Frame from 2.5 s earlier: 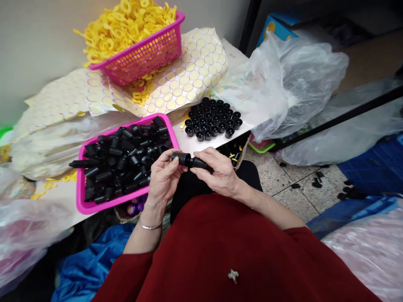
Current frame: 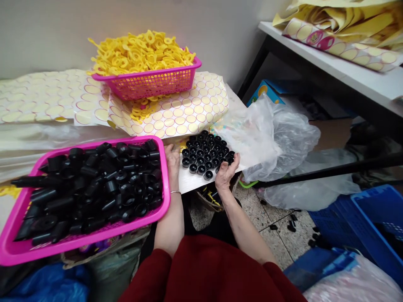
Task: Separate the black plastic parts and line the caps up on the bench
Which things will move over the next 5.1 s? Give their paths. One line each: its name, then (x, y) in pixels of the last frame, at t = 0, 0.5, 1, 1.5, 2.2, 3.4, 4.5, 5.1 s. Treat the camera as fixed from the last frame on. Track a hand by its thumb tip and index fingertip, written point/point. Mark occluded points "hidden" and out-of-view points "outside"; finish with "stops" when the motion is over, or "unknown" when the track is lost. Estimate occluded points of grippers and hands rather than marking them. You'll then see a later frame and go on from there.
right hand: (225, 163)/(235, 153) (225, 163)/(234, 153) (232, 162)/(237, 152) (227, 153)/(229, 147) (213, 208)/(213, 198) (212, 197)/(213, 193) (159, 180)/(158, 178) (140, 173)/(140, 161)

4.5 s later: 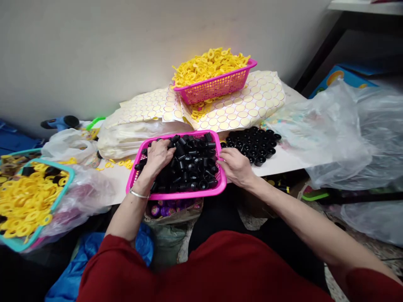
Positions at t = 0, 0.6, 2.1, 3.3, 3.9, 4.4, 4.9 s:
black plastic cap piece: hidden (209, 147) (241, 163) (233, 177) (241, 182) (285, 157) (282, 146)
black plastic cylinder: hidden hidden (185, 147) (209, 179) (225, 183) hidden hidden
left hand: (172, 149)/(172, 147) (182, 154)/(185, 144) (187, 147)/(187, 144) (218, 185)/(218, 174) (234, 190)/(234, 180) (214, 170)/(211, 161) (175, 156)/(170, 155)
right hand: (218, 160)/(215, 160) (206, 151)/(204, 143) (237, 169)/(238, 160) (229, 188)/(225, 172) (236, 190)/(231, 171) (275, 160)/(277, 151) (276, 159)/(278, 149)

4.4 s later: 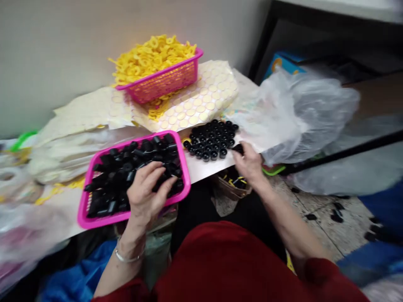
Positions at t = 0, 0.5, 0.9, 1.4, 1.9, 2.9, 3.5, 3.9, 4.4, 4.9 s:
black plastic cap piece: (237, 149) (236, 138) stops
black plastic cap piece: hidden hidden (126, 167) (163, 185) (192, 184) (182, 181) (210, 159) (234, 145) stops
black plastic cylinder: hidden hidden hidden hidden (141, 167) (170, 184) hidden hidden hidden hidden
left hand: (169, 179)/(163, 171) (132, 168)/(127, 168) (121, 170)/(118, 166) (159, 182)/(158, 175) (141, 172)/(144, 167) (181, 192)/(179, 177) (184, 175)/(171, 156) (152, 162)/(156, 157) (156, 161)/(157, 154) (162, 159)/(161, 155)
right hand: (231, 153)/(232, 144) (234, 151)/(234, 141) (193, 172)/(190, 166) (156, 198)/(155, 180) (186, 189)/(185, 179) (189, 182)/(177, 174) (209, 162)/(208, 154) (232, 149)/(234, 142) (205, 165)/(203, 163) (189, 173)/(187, 174)

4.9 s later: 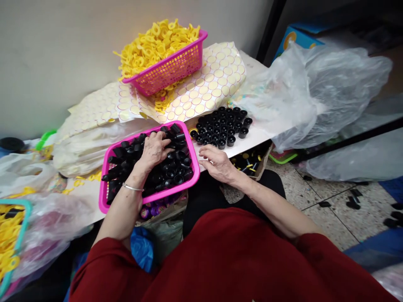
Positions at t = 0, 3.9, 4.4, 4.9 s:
left hand: (171, 148)/(170, 144) (234, 205)/(232, 201) (241, 210)/(238, 211) (170, 176)/(167, 169)

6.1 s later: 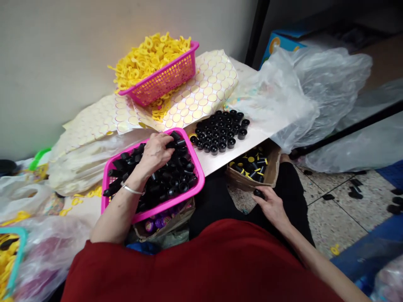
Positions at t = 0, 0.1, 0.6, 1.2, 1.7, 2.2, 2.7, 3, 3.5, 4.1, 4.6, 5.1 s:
black plastic cap piece: (259, 194) (254, 192) (253, 188) (251, 185) (234, 150) (237, 156) (231, 158) (226, 153) (259, 133) (252, 128) stops
left hand: (173, 149)/(176, 144) (179, 147)/(180, 141) (163, 146)/(163, 140) (174, 141)/(176, 137) (216, 163)/(212, 145) (224, 162)/(220, 147) (223, 163)/(220, 149) (225, 158)/(220, 149) (159, 142)/(159, 138) (163, 147)/(172, 147) (155, 164)/(160, 162) (153, 151)/(148, 144)
right hand: (252, 194)/(253, 189) (248, 193)/(248, 188) (246, 189)/(247, 183) (243, 185)/(245, 178) (226, 154)/(224, 143) (229, 160)/(227, 150) (224, 162)/(221, 149) (223, 162)/(222, 142) (253, 134)/(253, 128) (241, 150)/(240, 146) (232, 159)/(231, 156) (185, 163)/(182, 163)

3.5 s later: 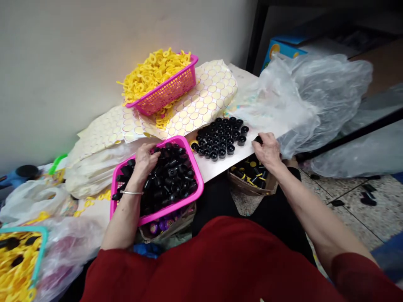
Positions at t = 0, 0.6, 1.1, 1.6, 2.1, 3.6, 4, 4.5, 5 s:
black plastic cap piece: (258, 140) (251, 135) stops
black plastic cylinder with cap: hidden hidden hidden (146, 152) (154, 157) hidden hidden hidden hidden
black plastic cap piece: hidden hidden hidden hidden (184, 156) (244, 143) stops
black plastic cylinder: hidden hidden hidden hidden hidden hidden hidden (239, 176) (284, 206)
left hand: (162, 150)/(162, 146) (166, 155)/(175, 153) (159, 170)/(164, 168) (156, 159)/(152, 153) (161, 164)/(158, 157) (166, 160)/(160, 152) (193, 169)/(185, 155) (176, 148)/(172, 148) (178, 139)/(168, 142)
right hand: (252, 141)/(253, 135) (240, 157)/(240, 153) (230, 166)/(229, 164) (186, 170)/(184, 170) (182, 153)/(183, 152) (242, 146)/(245, 138) (210, 176)/(211, 159) (233, 183)/(233, 169) (277, 211)/(276, 199)

